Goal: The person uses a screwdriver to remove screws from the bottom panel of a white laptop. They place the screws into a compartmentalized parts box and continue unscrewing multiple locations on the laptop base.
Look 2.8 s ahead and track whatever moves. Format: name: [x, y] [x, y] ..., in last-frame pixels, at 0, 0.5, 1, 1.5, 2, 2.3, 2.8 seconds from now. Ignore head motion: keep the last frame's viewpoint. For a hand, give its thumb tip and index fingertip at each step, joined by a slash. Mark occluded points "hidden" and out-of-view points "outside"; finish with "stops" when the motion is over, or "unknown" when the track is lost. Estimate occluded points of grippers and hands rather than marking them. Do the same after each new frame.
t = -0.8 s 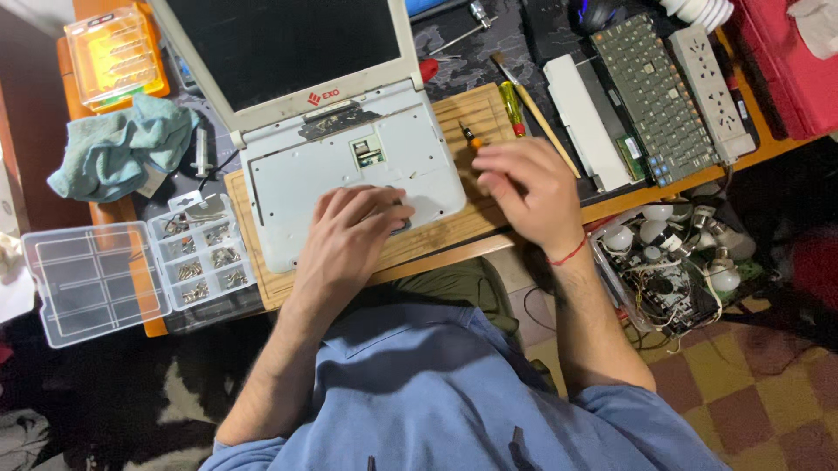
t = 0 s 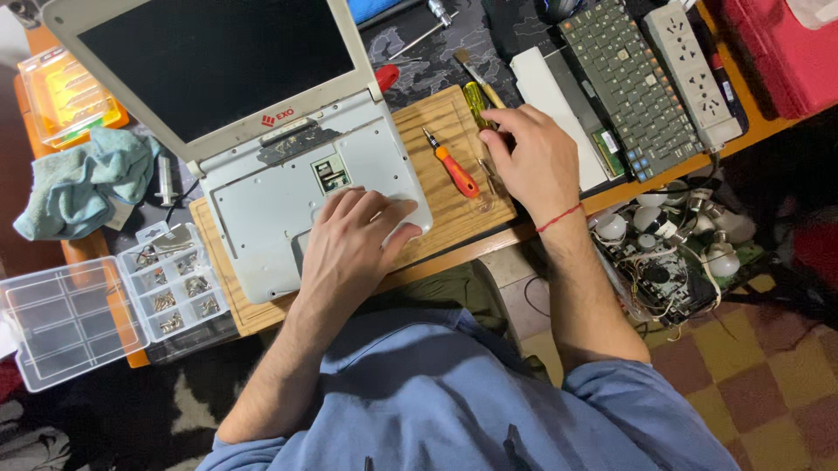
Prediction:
yellow-handled screwdriver with red collar: [484, 122] [479, 116] [487, 115] [495, 113] [464, 134] [442, 163] [400, 201]
left hand: [418, 227]/[407, 214] [417, 224]/[415, 209] [409, 223]/[409, 212] [401, 231]/[404, 217] [391, 242]/[394, 225] [383, 248]/[379, 221] [374, 263]/[363, 223]
right hand: [486, 132]/[482, 117] [481, 124]/[486, 114] [486, 124]/[490, 106] [483, 116]/[491, 103] [467, 136]/[471, 107] [443, 167]/[459, 136] [401, 202]/[416, 189]

